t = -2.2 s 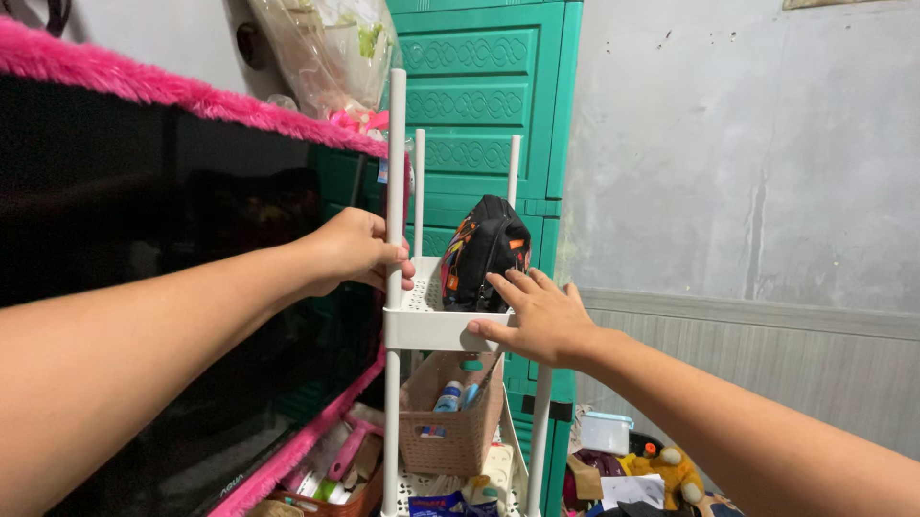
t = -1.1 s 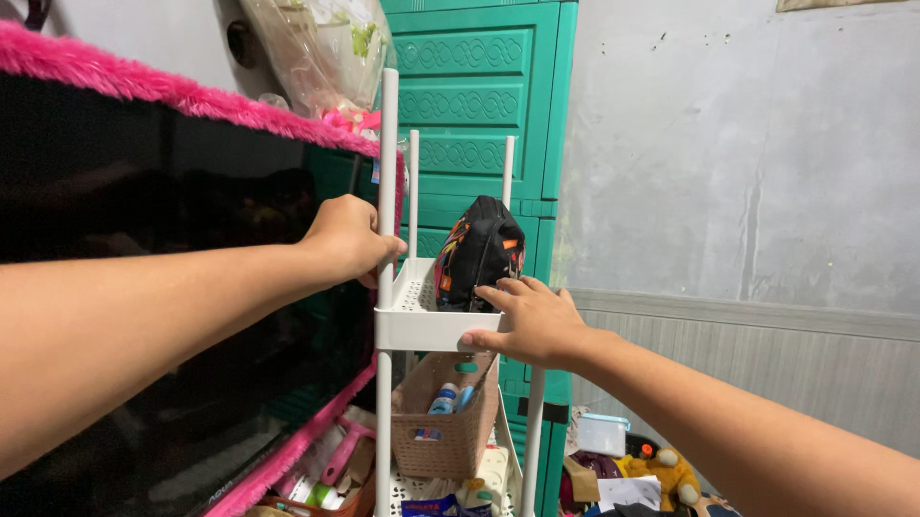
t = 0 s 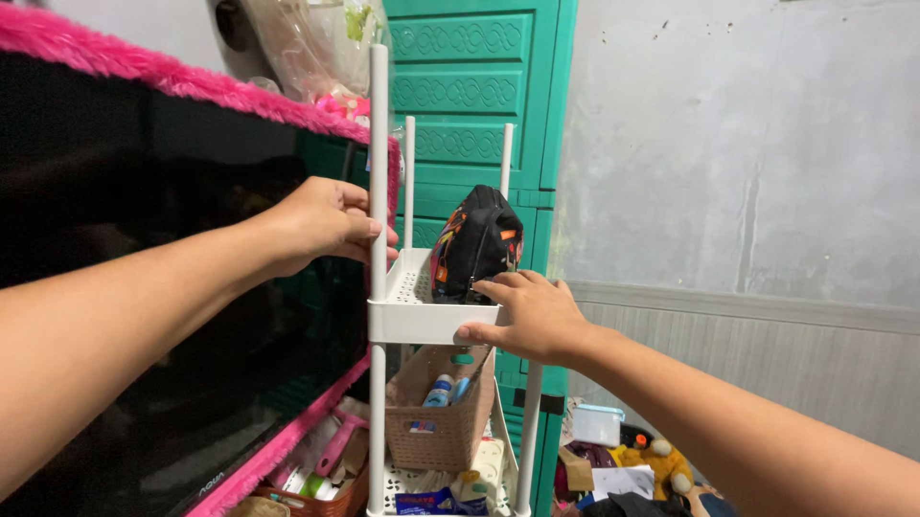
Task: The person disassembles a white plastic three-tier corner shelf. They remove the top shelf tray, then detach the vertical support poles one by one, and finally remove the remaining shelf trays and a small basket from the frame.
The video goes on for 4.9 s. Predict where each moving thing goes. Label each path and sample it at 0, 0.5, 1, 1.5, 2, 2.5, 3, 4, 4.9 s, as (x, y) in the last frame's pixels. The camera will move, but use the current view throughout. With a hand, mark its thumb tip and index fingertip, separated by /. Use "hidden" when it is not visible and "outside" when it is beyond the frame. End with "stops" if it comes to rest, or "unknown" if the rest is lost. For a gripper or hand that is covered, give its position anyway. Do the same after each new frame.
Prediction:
left hand: (379, 227)/(387, 227) (389, 225)/(383, 219) (388, 249)/(385, 243) (388, 236)/(389, 229) (383, 240)/(370, 234) (387, 212)/(388, 220) (388, 208)/(388, 217) (378, 180)/(382, 186) (391, 295)/(383, 277)
right hand: (462, 336)/(480, 282) (461, 337)/(477, 296) (460, 338)/(479, 297) (459, 340)/(479, 311) (458, 339)/(478, 310) (458, 338)/(480, 310) (460, 339)/(479, 312) (456, 340)/(482, 323) (477, 211)/(496, 237)

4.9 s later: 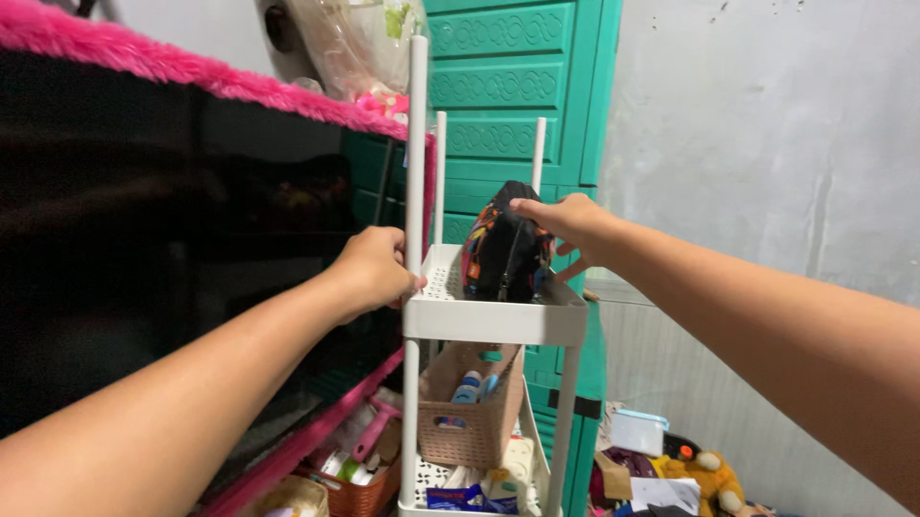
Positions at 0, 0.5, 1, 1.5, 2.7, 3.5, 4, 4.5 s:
white plastic tiered shelf rack: (489, 352) (499, 348) (486, 355) (476, 400) (476, 400) (476, 400) (476, 400) (467, 399)
black pouch with colorful print: (507, 246) (515, 243) (656, 167) (746, 508) outside outside hidden hidden
white plastic support pole: (415, 162) (424, 160) (419, 160) (412, 186) (412, 186) (412, 186) (412, 186) (397, 153)
left hand: (426, 285)/(419, 267) (430, 286)/(419, 257) (417, 274)/(410, 247) (468, 445)/(462, 436) outside outside/(258, 500) (357, 264)/(347, 251) (402, 247)/(393, 229)
right hand: (512, 205)/(532, 231) (553, 192)/(554, 200) (752, 75)/(745, 80) (718, 385)/(735, 398) outside outside/(407, 477) (479, 342)/(461, 289) (485, 312)/(497, 291)

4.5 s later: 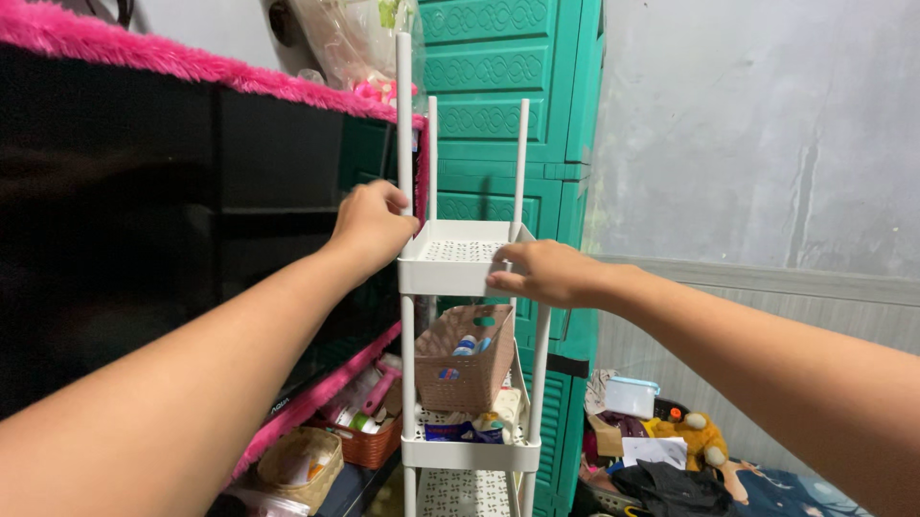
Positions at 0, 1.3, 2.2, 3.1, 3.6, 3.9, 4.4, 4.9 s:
white plastic tiered shelf rack: (471, 352) (526, 353) (484, 352) (474, 347) (477, 343) (475, 345) (464, 344) (448, 352)
white plastic support pole: (405, 141) (567, 152) (582, 146) (580, 141) (586, 140) (579, 145) (584, 141) (589, 148)
left hand: (411, 224)/(403, 209) (519, 315)/(510, 286) (547, 312)/(513, 276) (562, 320)/(515, 260) (557, 325)/(516, 261) (556, 327)/(512, 262) (543, 322)/(514, 258) (527, 309)/(520, 272)
right hand: (485, 278)/(496, 261) (542, 185)/(541, 213) (556, 186)/(560, 226) (556, 186)/(554, 215) (555, 188)/(584, 219) (556, 207)/(557, 222) (552, 193)/(578, 217) (569, 205)/(569, 218)

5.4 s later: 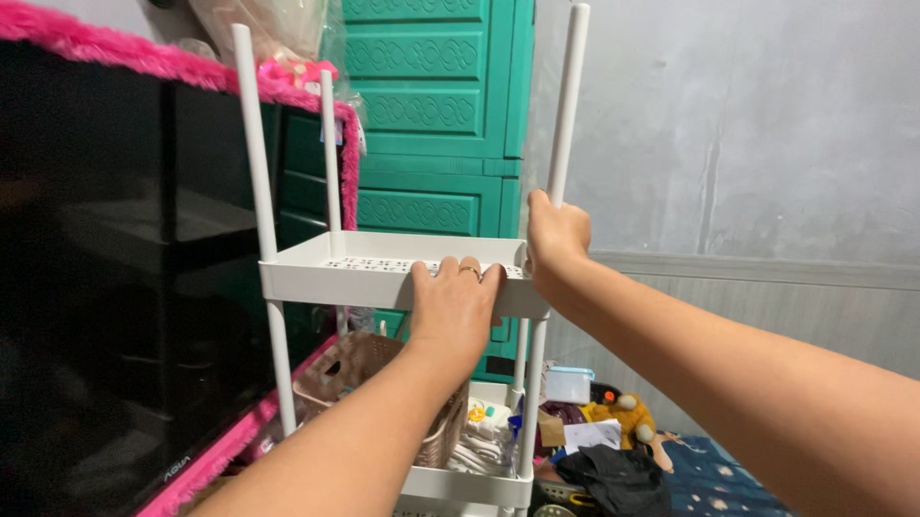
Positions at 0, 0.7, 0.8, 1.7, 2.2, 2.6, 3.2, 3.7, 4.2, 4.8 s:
white plastic tiered shelf rack: (407, 373) (398, 361) (395, 363) (399, 374) (416, 423) stops
white plastic support pole: (561, 144) outside (634, 92) (535, 270) (472, 291) (411, 434) hidden hidden hidden hidden
pink woven plastic basket: (377, 395) (377, 395) (377, 395) (377, 395) (377, 395) (377, 395) (377, 395) (377, 395) (385, 396) (418, 408)
left hand: (489, 312)/(488, 278) (474, 307)/(478, 280) (462, 299)/(478, 283) (473, 313)/(480, 274) (477, 326)/(497, 294) (415, 453)/(416, 442) outside (393, 418)/(385, 435) (388, 413)/(388, 389) (361, 388)/(362, 396)
right hand: (535, 198)/(535, 218) (645, 53)/(672, 70) (613, 154)/(623, 158) (570, 314)/(561, 315) (530, 337)/(513, 332) (483, 409)/(473, 434) outside (479, 498)/(477, 502) (519, 471)/(518, 477) (523, 456)/(509, 439)

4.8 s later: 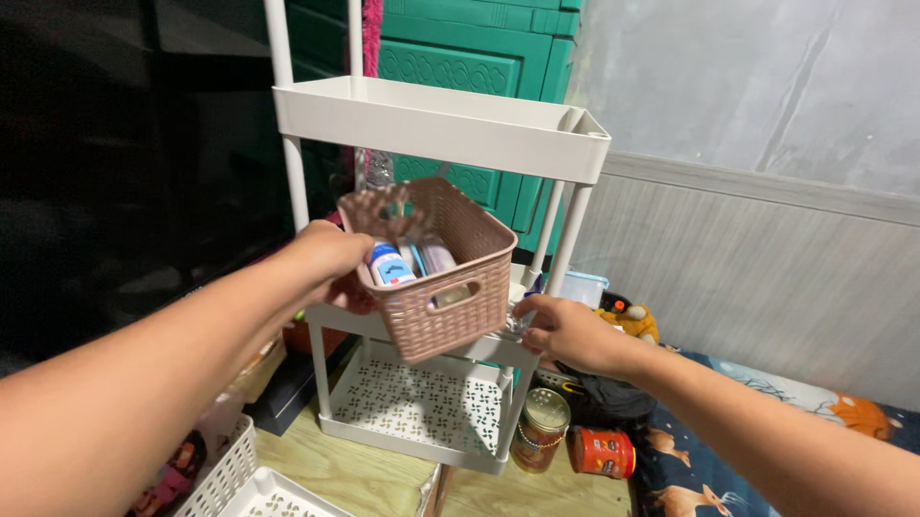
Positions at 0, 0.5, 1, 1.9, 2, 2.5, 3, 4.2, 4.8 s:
pink woven plastic basket: (428, 269) (336, 418) (307, 481) (363, 454) (364, 456) outside (258, 496) (212, 377) (207, 384)
packaged white power strip: (517, 309) (517, 309) (465, 306) (422, 269) (397, 281) outside (134, 382) stops
left hand: (373, 253)/(374, 262) (301, 320)/(288, 333) (280, 425)/(277, 429) (327, 412)/(323, 419) (328, 415)/(323, 422) (303, 470)/(310, 475) (187, 471)/(194, 483) (169, 333)/(134, 342) (257, 339)/(206, 357)
right hand: (528, 335)/(516, 319) (485, 329)/(480, 304) (482, 338)/(487, 275) (477, 307)/(449, 234) (467, 317)/(433, 243) outside/(339, 477) (385, 468)/(365, 423) (397, 479)/(390, 445) (396, 484)/(395, 455)

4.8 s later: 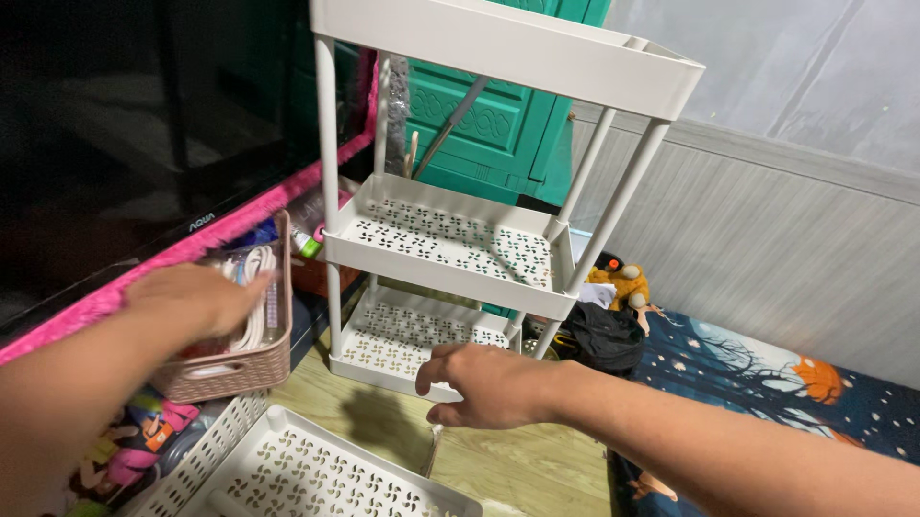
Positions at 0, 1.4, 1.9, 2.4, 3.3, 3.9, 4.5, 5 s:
pink woven plastic basket: (223, 316) (202, 311) (205, 294) (211, 306) (199, 315) (180, 299) stops
left hand: (272, 273)/(215, 290) (232, 315)/(226, 307) (206, 337)/(214, 312) (193, 342)/(189, 342) (189, 333)/(183, 322) (192, 347)/(221, 290) (332, 256)/(346, 190) (364, 89)/outside
right hand: (432, 422)/(426, 395) (421, 417)/(410, 394) (415, 423)/(406, 397) (421, 424)/(413, 400) (431, 433)/(422, 410) (404, 433)/(392, 407) (449, 303)/(425, 262) (520, 164)/(505, 104)

